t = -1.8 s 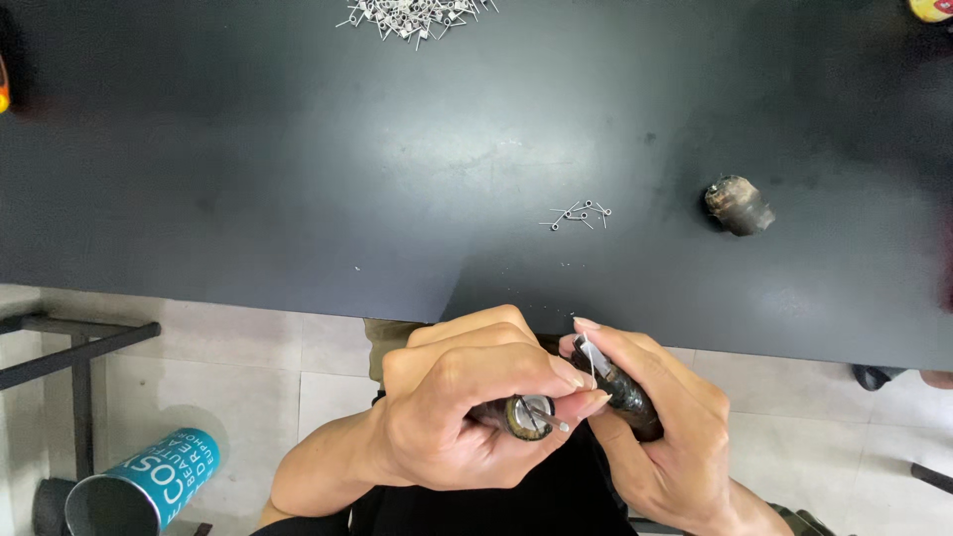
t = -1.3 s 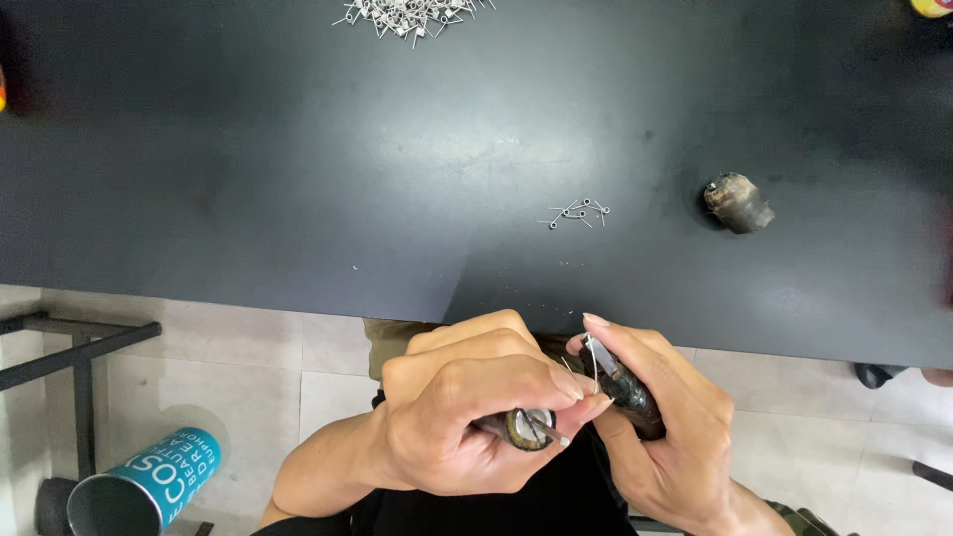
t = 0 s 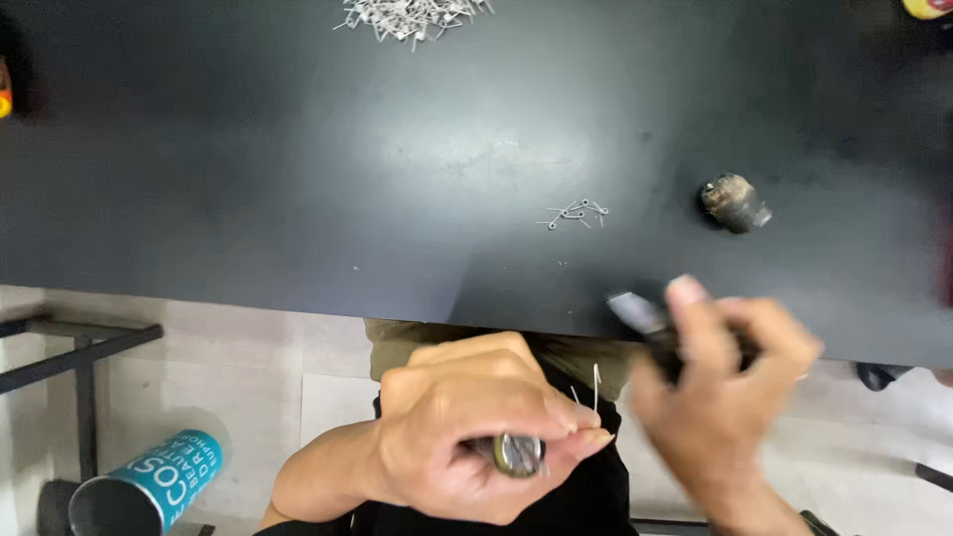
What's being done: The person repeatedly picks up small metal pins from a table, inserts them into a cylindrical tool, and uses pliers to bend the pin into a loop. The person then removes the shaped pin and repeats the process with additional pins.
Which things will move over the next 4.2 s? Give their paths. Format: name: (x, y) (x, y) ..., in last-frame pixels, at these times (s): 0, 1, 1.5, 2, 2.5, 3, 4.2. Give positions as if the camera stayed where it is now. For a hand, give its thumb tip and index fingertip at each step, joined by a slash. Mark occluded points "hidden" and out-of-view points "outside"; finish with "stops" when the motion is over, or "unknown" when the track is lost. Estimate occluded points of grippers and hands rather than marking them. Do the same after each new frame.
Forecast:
black-handled cylindrical tool with metal rod: (512, 453) (572, 358) (555, 353) (558, 352) (571, 405) (566, 418) (556, 391)
pliers with black taped handles: (667, 337) (830, 278) stops
short dark cylindrical cap: (734, 203) (734, 203) (734, 203) (734, 203) (734, 203) (734, 203) (716, 224)
small coiled metal pin: (596, 396) (615, 407) (620, 406) (610, 407) (628, 404) (613, 438) (600, 394)
left hand: (598, 426)/(556, 405) (620, 413)/(629, 346) (608, 416)/(617, 349) (605, 409)/(614, 351) (594, 424)/(607, 387) (586, 436)/(614, 393) (577, 392)/(599, 372)
right hand: (666, 327)/(690, 287) (626, 402)/(624, 392) (627, 392)/(639, 391) (657, 408)/(622, 410) (640, 411)/(644, 397) (620, 423)/(616, 413) (699, 240)/(730, 205)

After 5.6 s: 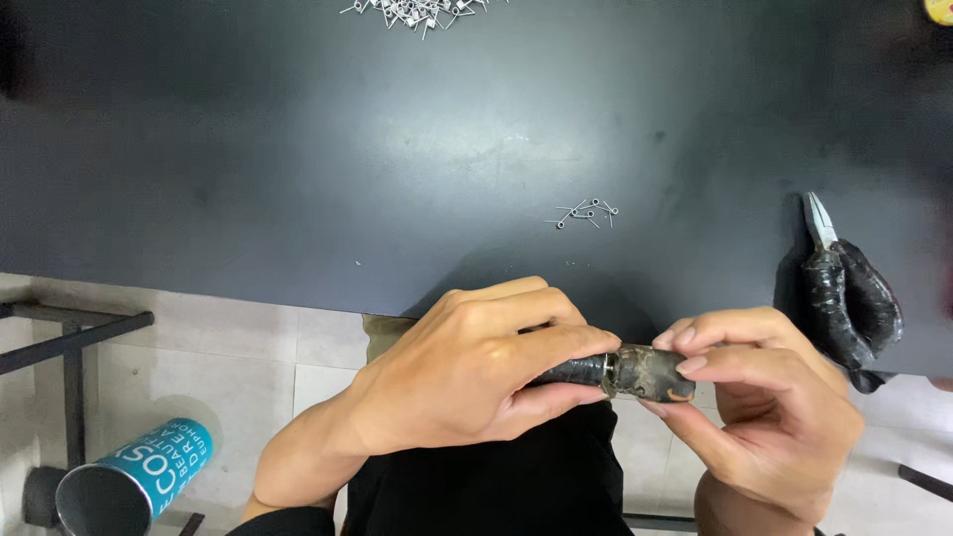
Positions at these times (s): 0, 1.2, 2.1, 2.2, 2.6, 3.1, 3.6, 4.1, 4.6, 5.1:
black-handled cylindrical tool with metal rod: (576, 371) (578, 378) (599, 382) (598, 388) (579, 390) (567, 368) (537, 319) (464, 256) (488, 282) (546, 361)
short dark cylindrical cap: (652, 374) (672, 377) (656, 367) (655, 380) (668, 385) (744, 228) (750, 211) stops
small coiled metal pin: (610, 374) (609, 362) (614, 383) (611, 387) (607, 386) (601, 363) (563, 313) hidden hidden hidden
small coiled metal pin: (614, 211) (614, 211) (614, 211) (614, 211) (614, 211) (614, 211) (614, 211) (614, 211) (611, 216) (646, 360)
left hand: (598, 390)/(607, 346) (522, 378)/(656, 370) (599, 395)/(591, 357) (593, 408)/(634, 311) (594, 442)/(622, 301) (583, 380)/(587, 345) (551, 331)/(562, 306) (497, 274)/(488, 142) (518, 300)/(534, 191) (580, 388)/(606, 347)
right hand: (648, 397)/(692, 368) (712, 364)/(674, 395) (640, 432)/(651, 359) (647, 382)/(639, 364) (659, 421)/(667, 352) (723, 236)/(780, 220) (724, 223)/(781, 200) (680, 251)/(680, 254) (617, 216)/(621, 227) (650, 361)/(652, 357)

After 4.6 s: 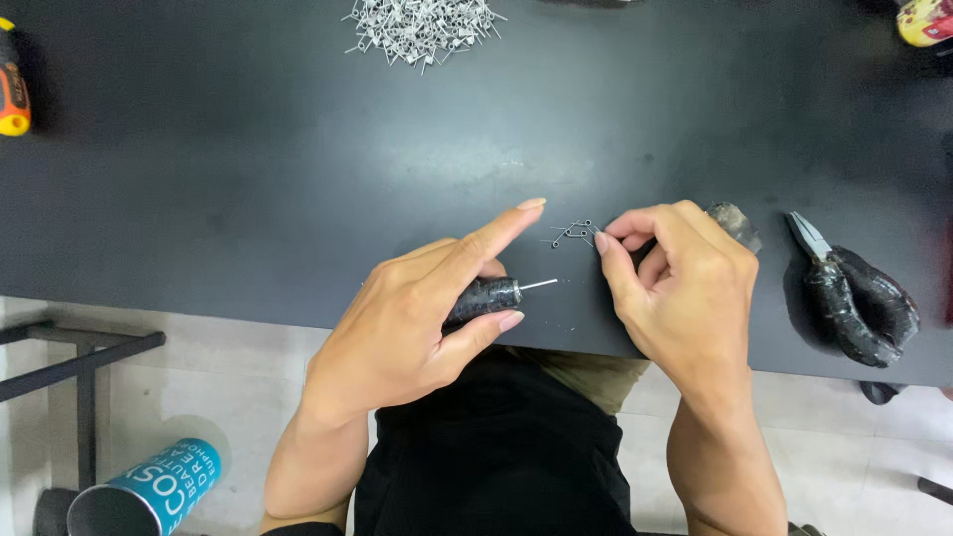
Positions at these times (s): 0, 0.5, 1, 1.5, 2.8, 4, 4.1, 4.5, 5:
black-handled cylindrical tool with metal rod: (484, 299) (540, 375) (547, 375) (532, 380) (532, 372) (487, 368) (486, 371) (489, 381) (489, 382)
pliers with black taped handles: (853, 292) (853, 292) (853, 292) (853, 292) (648, 371) (680, 439) (680, 439) (670, 438) (669, 430)
small coiled metal pin: (602, 234) (636, 372) (627, 370) (590, 373) (605, 332) (566, 406) (567, 407) (569, 416) (569, 417)
left hand: (514, 316)/(525, 213) (573, 400)/(598, 361) (578, 398)/(606, 360) (561, 394)/(601, 357) (568, 381)/(599, 311) (561, 409)/(535, 353) (560, 411)/(534, 354) (564, 417)/(532, 367) (560, 420)/(533, 370)
right hand: (609, 234)/(613, 244) (642, 373)/(645, 369) (641, 368)/(638, 365) (792, 304)/(825, 298) (642, 340)/(651, 311) (683, 418)/(663, 385) (684, 416)/(665, 382) (685, 432)/(652, 390) (676, 389)/(651, 387)

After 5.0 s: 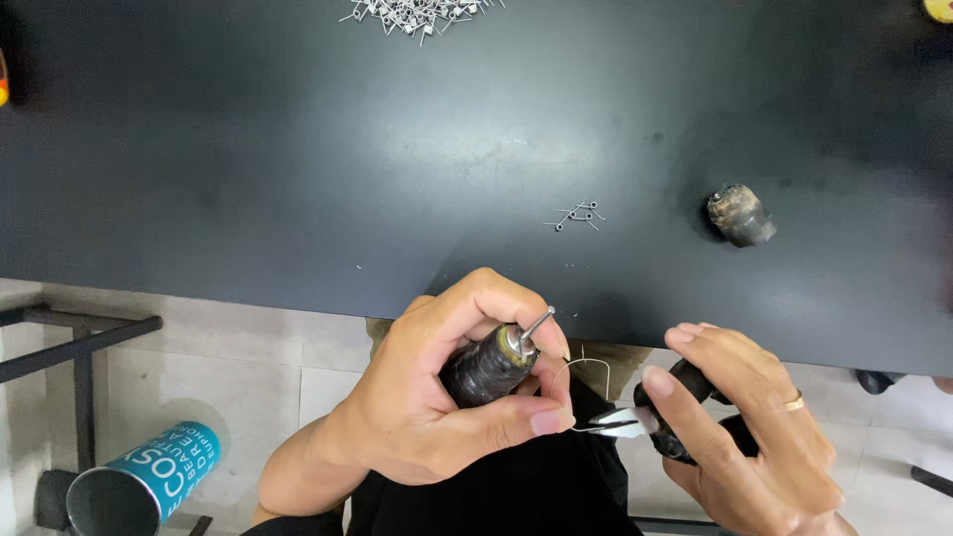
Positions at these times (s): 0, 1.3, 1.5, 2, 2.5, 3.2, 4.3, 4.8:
black-handled cylindrical tool with metal rod: (490, 366) (482, 381) (486, 384) (529, 420) (563, 427) (548, 432) (519, 416) (532, 418)
pliers with black taped handles: (679, 418) (681, 430) (685, 428) (739, 391) (721, 398) (730, 433) (645, 389) (633, 393)
small coiled metal pin: (573, 404) (570, 410) (573, 411) (608, 405) (631, 400) (628, 434) (584, 362) (582, 353)
left hand: (564, 406)/(536, 355) (562, 412)/(533, 363) (562, 412)/(534, 364) (592, 406)/(579, 396) (561, 396)/(611, 380) (595, 434)/(609, 402) (592, 394)/(568, 374) (597, 382)/(577, 365)
right hand: (682, 376)/(657, 374) (684, 419)/(654, 387) (660, 382)/(660, 382) (699, 386)/(709, 346) (630, 413)/(660, 365) (634, 440)/(663, 406) (610, 383)/(604, 330) (596, 390)/(591, 333)

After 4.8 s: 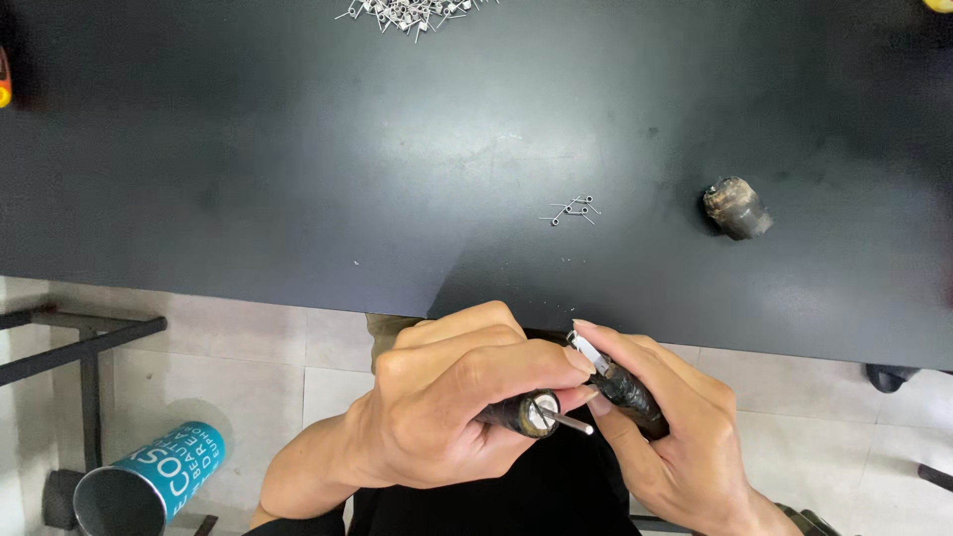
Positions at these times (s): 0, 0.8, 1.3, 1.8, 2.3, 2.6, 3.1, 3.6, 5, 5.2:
black-handled cylindrical tool with metal rod: (523, 412) (490, 380) (586, 378) (558, 356) (557, 367) (555, 366) (572, 420) (569, 427) (562, 399) (564, 393)
pliers with black taped handles: (624, 387) (830, 277) (847, 282) stops
short dark cylindrical cap: (737, 208) (737, 208) (737, 208) (737, 208) (737, 208) (737, 208) (737, 208) (737, 208) (714, 245) (680, 376)
small coiled metal pin: (575, 348) (578, 384) (638, 426) (630, 408) (624, 417) (621, 421) (628, 423) (618, 444) (609, 398) (609, 392)
left hand: (588, 377)/(567, 360) (579, 412)/(551, 353) (636, 454)/(653, 375) (608, 408)/(625, 352) (618, 428)/(622, 365) (612, 424)/(620, 361) (598, 435)/(614, 399) (583, 441)/(619, 401) (600, 421)/(605, 374) (599, 403)/(611, 365)
right hand: (591, 386)/(585, 329) (787, 269)/(843, 232) (652, 441)/(653, 421) (644, 402)/(648, 402) (629, 411)/(642, 407) (640, 410)/(641, 415) (644, 421)/(638, 406) (621, 424)/(621, 419) (702, 261)/(723, 227) (661, 408)/(685, 353)

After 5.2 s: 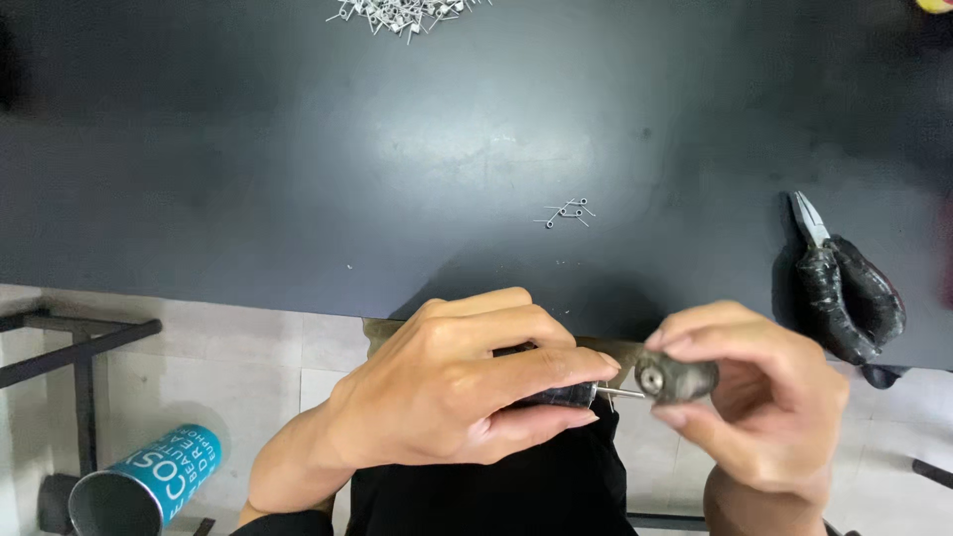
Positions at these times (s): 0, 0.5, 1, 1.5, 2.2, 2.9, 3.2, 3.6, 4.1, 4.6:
black-handled cylindrical tool with metal rod: (560, 395) (564, 388) (564, 391) (604, 414) (563, 373) (545, 368) (573, 379) (557, 388) (547, 372) (489, 272)
short dark cylindrical cap: (676, 377) (659, 388) (645, 392) (651, 396) (652, 373) (632, 365) (630, 368) (660, 381) (730, 221) (762, 194)
small coiled metal pin: (605, 393) (600, 385) (600, 393) (643, 399) (596, 359) (580, 348) (588, 372) (589, 383) (584, 367) (517, 267)
left hand: (595, 404)/(606, 366) (593, 402)/(598, 356) (593, 410)/(597, 362) (596, 412)/(632, 358) (529, 372)/(626, 361) (526, 371)/(609, 349) (574, 399)/(616, 288) (580, 432)/(595, 308) (570, 381)/(567, 353) (509, 286)/(521, 254)
right hand: (657, 408)/(681, 352) (648, 420)/(670, 401) (646, 404)/(687, 390) (711, 409)/(651, 392) (709, 379)/(630, 365) (681, 366)/(637, 381) (641, 404)/(616, 351) (655, 410)/(669, 349) (714, 229)/(770, 208) (745, 208)/(800, 189)

